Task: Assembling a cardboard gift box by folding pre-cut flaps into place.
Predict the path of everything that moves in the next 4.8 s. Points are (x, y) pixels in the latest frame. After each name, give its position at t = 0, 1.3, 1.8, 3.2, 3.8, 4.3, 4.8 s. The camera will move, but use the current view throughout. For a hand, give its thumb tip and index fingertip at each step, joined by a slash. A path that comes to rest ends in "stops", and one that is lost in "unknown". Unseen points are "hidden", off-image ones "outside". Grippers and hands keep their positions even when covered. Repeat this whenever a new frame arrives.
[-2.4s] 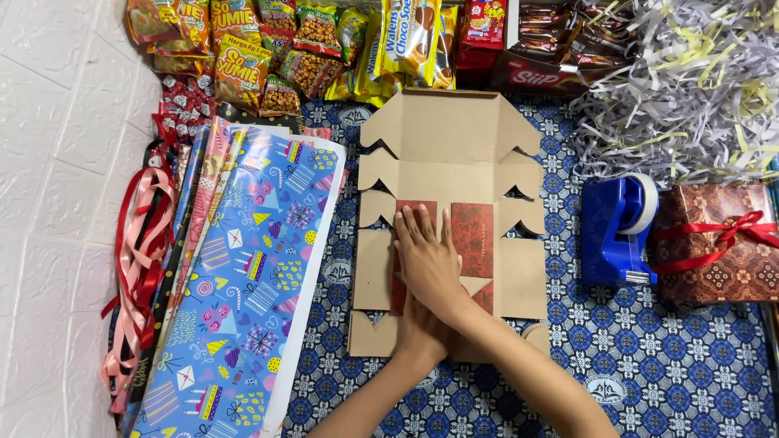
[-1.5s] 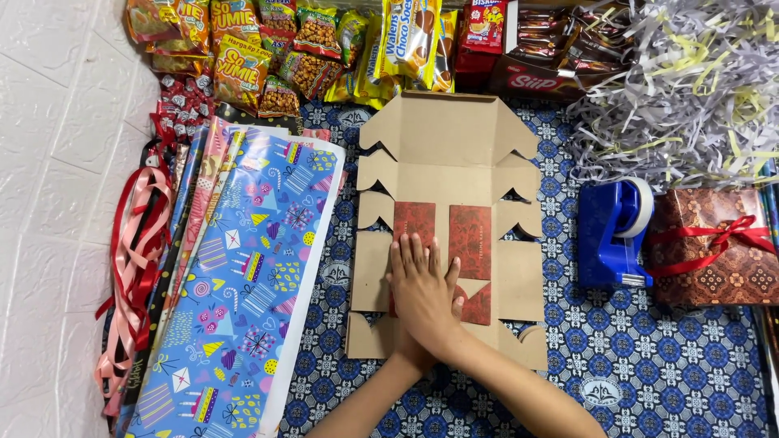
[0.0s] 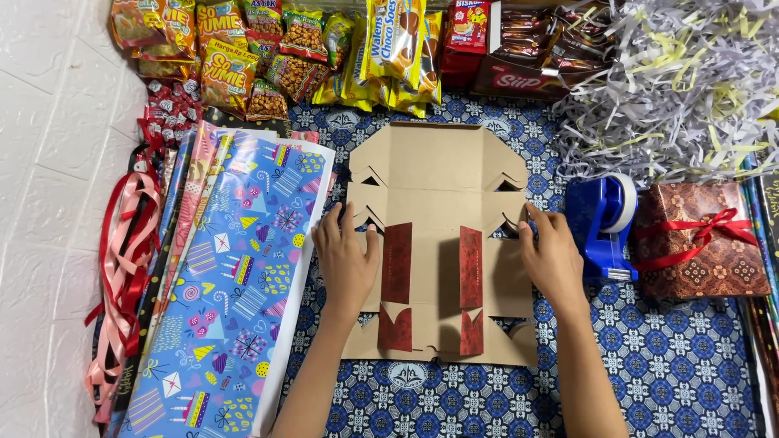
left hand: (371, 229)/(350, 205) (448, 244)/(452, 212) (447, 243)/(452, 211) (431, 236)/(423, 203) (448, 240)/(431, 204) (457, 242)/(431, 203) (443, 263)/(437, 234)
right hand: (525, 224)/(528, 207) (462, 223)/(466, 196) (464, 218)/(468, 195) (446, 238)/(444, 204) (442, 238)/(437, 197) (404, 249)/(402, 212) (422, 219)/(412, 207)

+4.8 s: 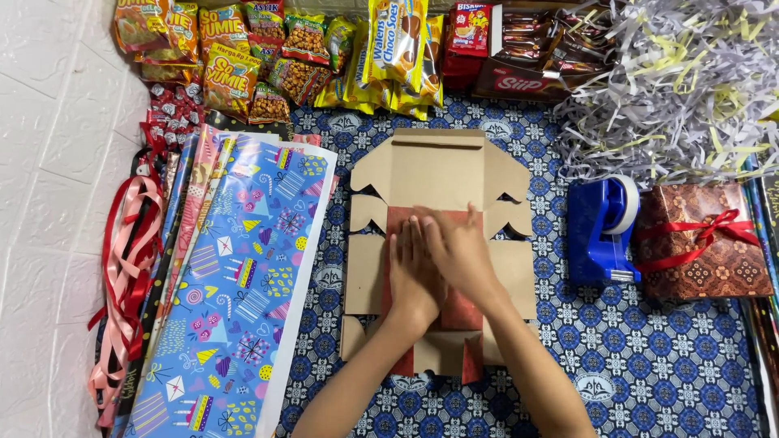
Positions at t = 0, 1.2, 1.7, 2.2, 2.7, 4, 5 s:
left hand: (446, 265)/(439, 236) (443, 216)/(433, 184) (446, 227)/(446, 192) (449, 224)/(446, 191) (447, 223)/(445, 190) (438, 235)/(426, 191) (447, 217)/(437, 183)
right hand: (424, 221)/(414, 209) (448, 218)/(466, 197) (460, 180)/(474, 165) (457, 191)/(471, 176) (457, 197)/(469, 183) (387, 180)/(393, 156) (386, 184)/(391, 162)

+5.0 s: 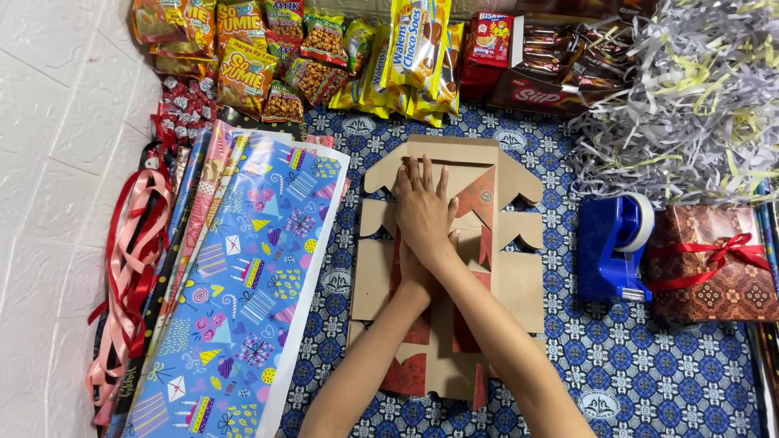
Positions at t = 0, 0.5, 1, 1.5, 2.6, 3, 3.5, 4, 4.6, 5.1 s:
cardboard gift box with red patterned outside: (444, 273) (443, 273) (442, 274) (444, 274) (450, 258) stops
left hand: (457, 226)/(449, 191) (455, 232)/(452, 198) (448, 226)/(441, 194) (431, 312)/(436, 291) (432, 323)/(399, 266) (405, 311)/(407, 260) (403, 296)/(393, 261) (401, 292)/(395, 273) stops
right hand: (397, 189)/(403, 168) (433, 241)/(416, 211) (419, 249)/(409, 241) (474, 337)/(469, 318) (505, 307)/(507, 273) (505, 314)/(526, 272) (429, 333)/(423, 309) (399, 331)/(396, 294) (407, 332)/(403, 302) (403, 324)/(404, 298)

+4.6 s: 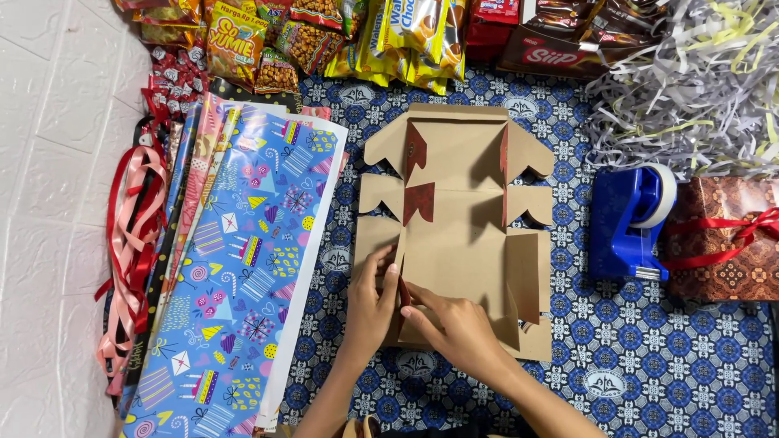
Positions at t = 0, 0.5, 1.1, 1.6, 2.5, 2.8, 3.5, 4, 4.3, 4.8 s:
left hand: (394, 267)/(394, 249) (395, 267)/(396, 253) (398, 266)/(400, 256) (409, 276)/(396, 251) (512, 279)/(510, 257) (512, 267)/(506, 245) (509, 268)/(504, 243) (505, 267)/(501, 238) (507, 263)/(507, 229) (503, 251)/(509, 228)
right hand: (405, 311)/(402, 280) (401, 302)/(404, 275) (407, 282)/(409, 264) (455, 286)/(459, 261) (526, 294)/(531, 264) (529, 302)/(532, 270) (531, 307)/(529, 274) (514, 291)/(523, 258) (521, 297)/(525, 256) (517, 280)/(521, 255)

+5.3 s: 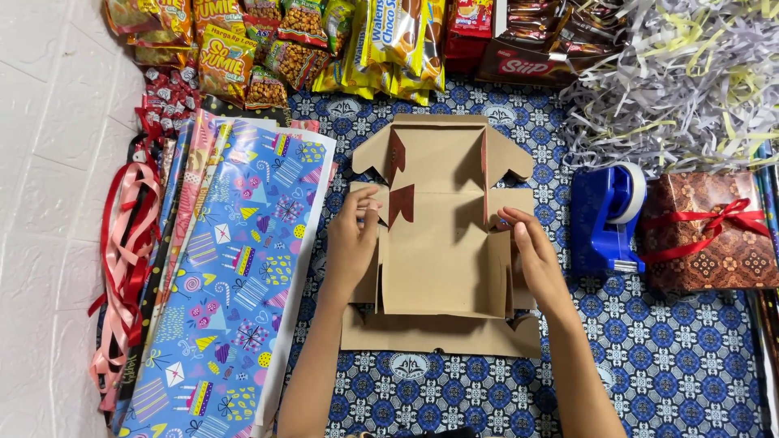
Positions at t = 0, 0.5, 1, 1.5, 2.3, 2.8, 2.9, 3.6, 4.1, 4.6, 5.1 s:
left hand: (374, 208)/(379, 191) (392, 232)/(385, 206) (384, 229)/(388, 188) (403, 217)/(402, 208) (395, 210)/(384, 181) (413, 217)/(405, 182) (410, 218)/(408, 183) (393, 236)/(372, 188) (386, 250)/(385, 203) (401, 273)/(355, 214) (382, 277)/(358, 237)
right hand: (521, 224)/(504, 208) (484, 219)/(486, 199) (496, 213)/(499, 193) (502, 209)/(502, 192) (500, 217)/(511, 188) (484, 223)/(484, 190) (484, 223)/(482, 193) (504, 251)/(516, 198) (455, 242)/(439, 224) (406, 248)/(400, 239) (402, 247)/(405, 248)

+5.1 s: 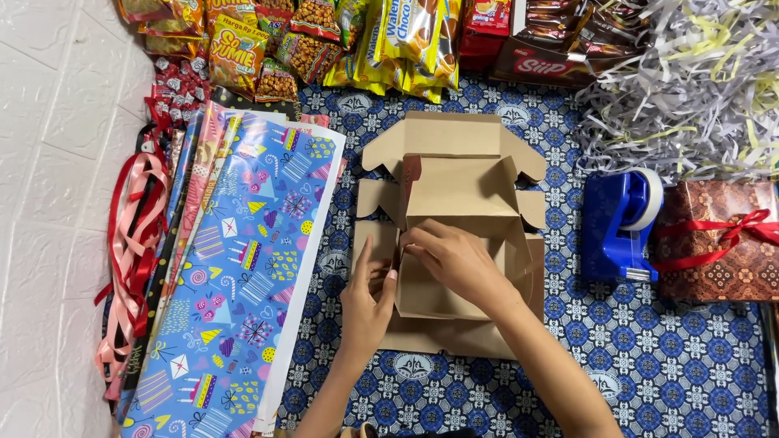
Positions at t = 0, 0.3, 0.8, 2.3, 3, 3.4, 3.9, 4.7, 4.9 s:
cardboard gift box with red patterned outside: (460, 234) (462, 230) (460, 232) (467, 239) (447, 217) (448, 216) stops
left hand: (389, 276)/(366, 236) (393, 276)/(371, 239) (398, 271)/(387, 245) (416, 280)/(407, 247) (395, 259)/(386, 223) stops
right hand: (411, 248)/(413, 249) (415, 242)/(411, 240) (411, 247)/(411, 248) (511, 280)/(529, 264) (524, 250)/(523, 241) (526, 253)/(528, 212) (515, 245)/(512, 218) (524, 259)/(519, 222) (520, 261)/(520, 220)

